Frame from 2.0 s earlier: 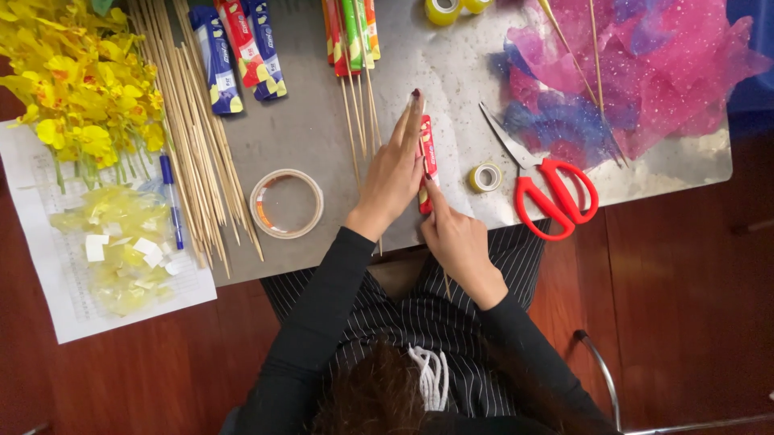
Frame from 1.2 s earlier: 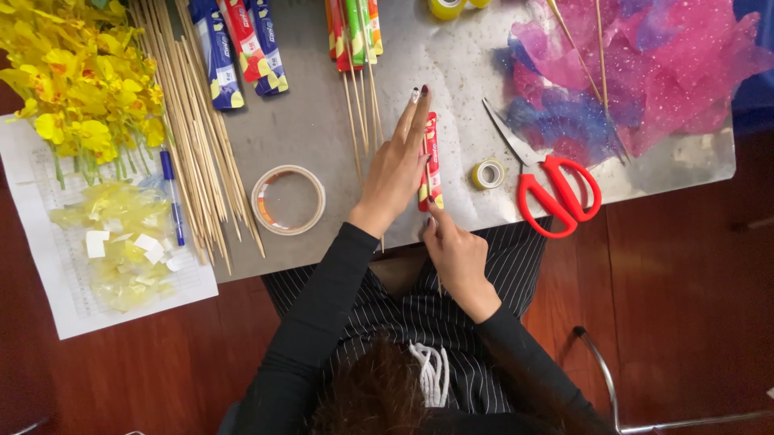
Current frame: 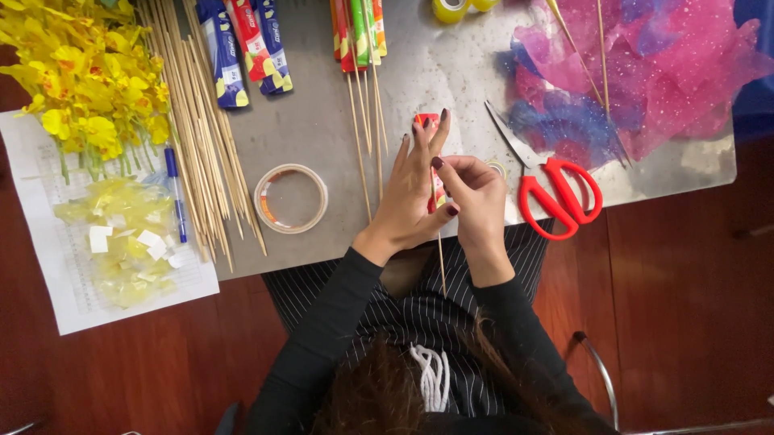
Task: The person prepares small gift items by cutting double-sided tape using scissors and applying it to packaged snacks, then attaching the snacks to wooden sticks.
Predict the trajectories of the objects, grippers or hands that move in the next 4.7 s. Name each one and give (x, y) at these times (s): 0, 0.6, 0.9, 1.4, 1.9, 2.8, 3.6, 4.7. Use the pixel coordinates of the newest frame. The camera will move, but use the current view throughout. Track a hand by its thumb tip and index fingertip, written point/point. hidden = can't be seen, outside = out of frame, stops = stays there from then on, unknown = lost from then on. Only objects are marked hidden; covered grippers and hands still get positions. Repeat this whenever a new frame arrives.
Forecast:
left hand: (464, 210)/(423, 122) (434, 162)/(412, 89) (428, 158)/(425, 80) (429, 157)/(429, 73) (428, 157)/(430, 74) (427, 157)/(436, 74) (419, 154)/(428, 69) (425, 161)/(425, 77)
right hand: (432, 160)/(437, 161) (451, 139)/(458, 136) (442, 135)/(444, 129) (441, 138)/(443, 132) (441, 137)/(442, 131) (428, 135)/(442, 133) (423, 133)/(449, 120) (434, 141)/(447, 122)

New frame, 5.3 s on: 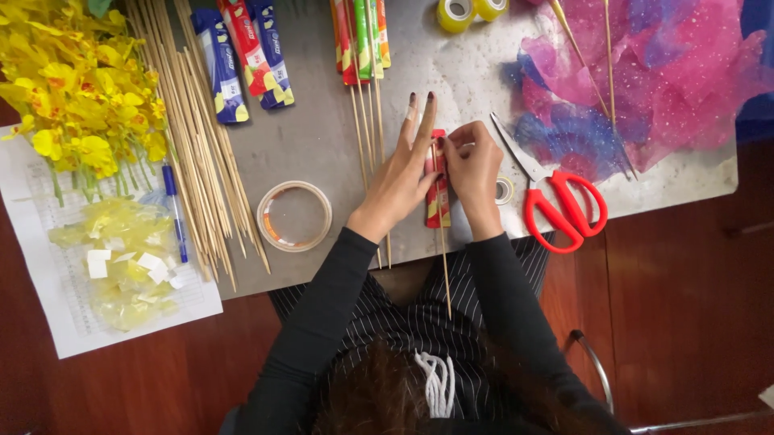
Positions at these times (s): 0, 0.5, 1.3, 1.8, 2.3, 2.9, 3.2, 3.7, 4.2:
left hand: (432, 172)/(434, 96) (432, 172)/(426, 100) (436, 210)/(384, 140) (432, 199)/(382, 136) (430, 192)/(407, 118) (433, 193)/(416, 115) (433, 192)/(416, 116) (432, 192)/(417, 118) (425, 195)/(418, 119)
right hand: (447, 141)/(455, 137) (453, 140)/(459, 137) (443, 157)/(437, 162) (446, 173)/(452, 169) (437, 165)/(435, 162) (433, 165)/(434, 162) (432, 164)/(435, 161) (430, 165)/(436, 162) (420, 170)/(435, 168)

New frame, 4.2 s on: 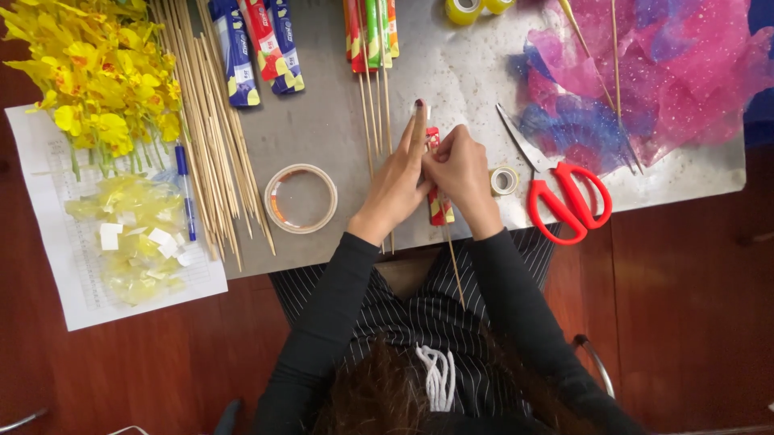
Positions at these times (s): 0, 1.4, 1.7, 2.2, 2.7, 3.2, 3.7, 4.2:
left hand: (428, 182)/(422, 103) (430, 181)/(422, 100) (433, 180)/(420, 101) (434, 178)/(419, 103) (434, 178)/(417, 106) (456, 187)/(418, 122) (455, 208)/(413, 125) (451, 210)/(433, 130)
right hand: (424, 158)/(438, 157) (425, 164)/(438, 155) (436, 156)/(441, 152) (437, 150)/(451, 143) (448, 140)/(453, 139) (448, 135)/(446, 135) (458, 159)/(461, 158) (445, 168)/(445, 166)

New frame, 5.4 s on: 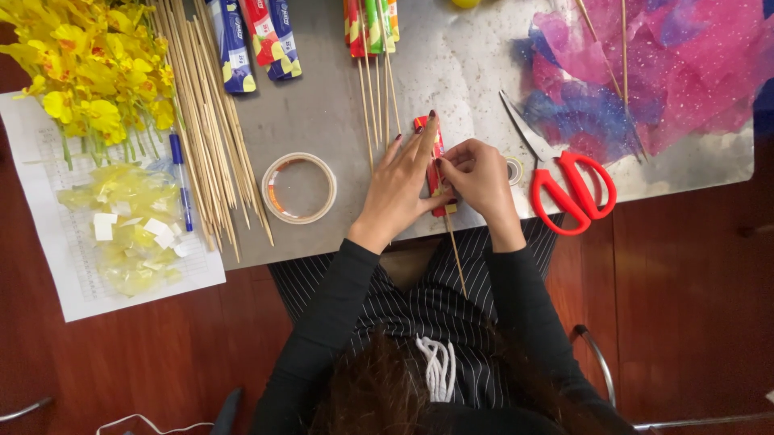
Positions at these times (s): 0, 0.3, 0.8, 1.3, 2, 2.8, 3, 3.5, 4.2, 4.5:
left hand: (454, 200)/(435, 119) (451, 198)/(435, 116) (439, 196)/(433, 115) (436, 195)/(434, 114) (448, 199)/(433, 115) (449, 200)/(431, 114) (449, 202)/(428, 113) (458, 204)/(421, 118) (452, 200)/(422, 122) (451, 200)/(423, 122)
right hand: (436, 166)/(443, 162) (437, 169)/(446, 161) (432, 164)/(447, 162) (429, 164)/(448, 160) (439, 169)/(445, 161) (446, 161)/(454, 155) (447, 160)/(453, 154) (443, 146)/(439, 147) (451, 166)/(456, 162) (449, 169)/(448, 164)

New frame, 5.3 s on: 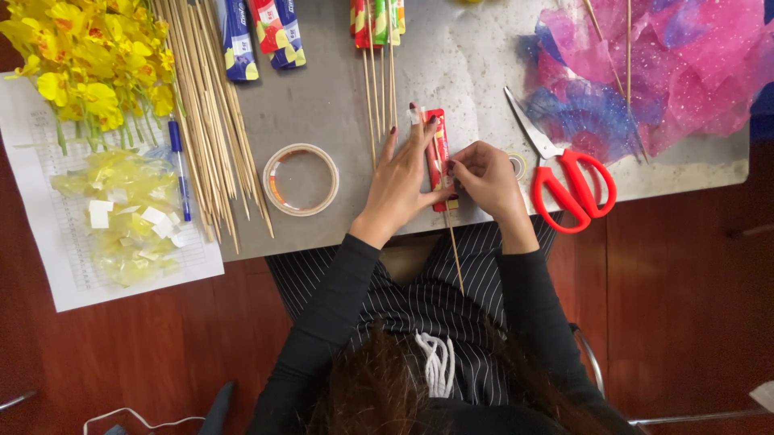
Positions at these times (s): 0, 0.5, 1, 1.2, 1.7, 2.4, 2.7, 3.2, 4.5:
left hand: (453, 196)/(429, 114) (456, 196)/(430, 114) (440, 190)/(424, 113) (438, 194)/(423, 112) (439, 194)/(425, 113) (447, 195)/(425, 111) (450, 196)/(424, 111) stops
right hand: (450, 164)/(451, 159) (444, 168)/(453, 164) (437, 162)/(452, 164) (438, 170)/(453, 166) (435, 168)/(455, 163) (446, 169)/(453, 164) (447, 168)/(464, 152) (454, 159)/(463, 156) (438, 141)/(441, 137)

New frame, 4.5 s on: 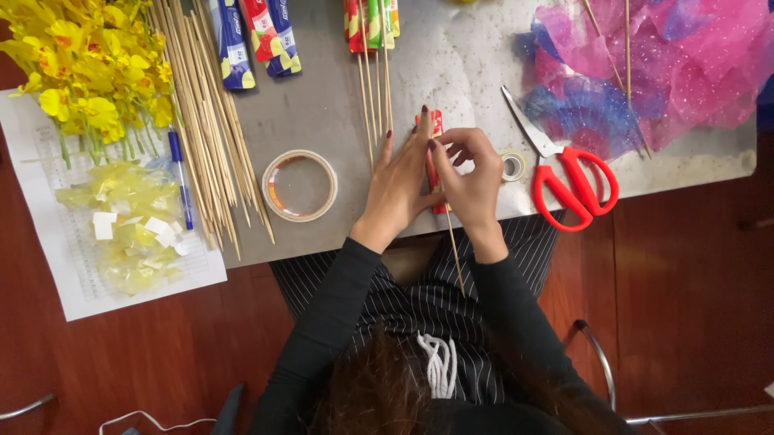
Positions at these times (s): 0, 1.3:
left hand: (453, 199)/(427, 114) (459, 219)/(429, 116)
right hand: (434, 143)/(437, 139) (457, 183)/(457, 175)

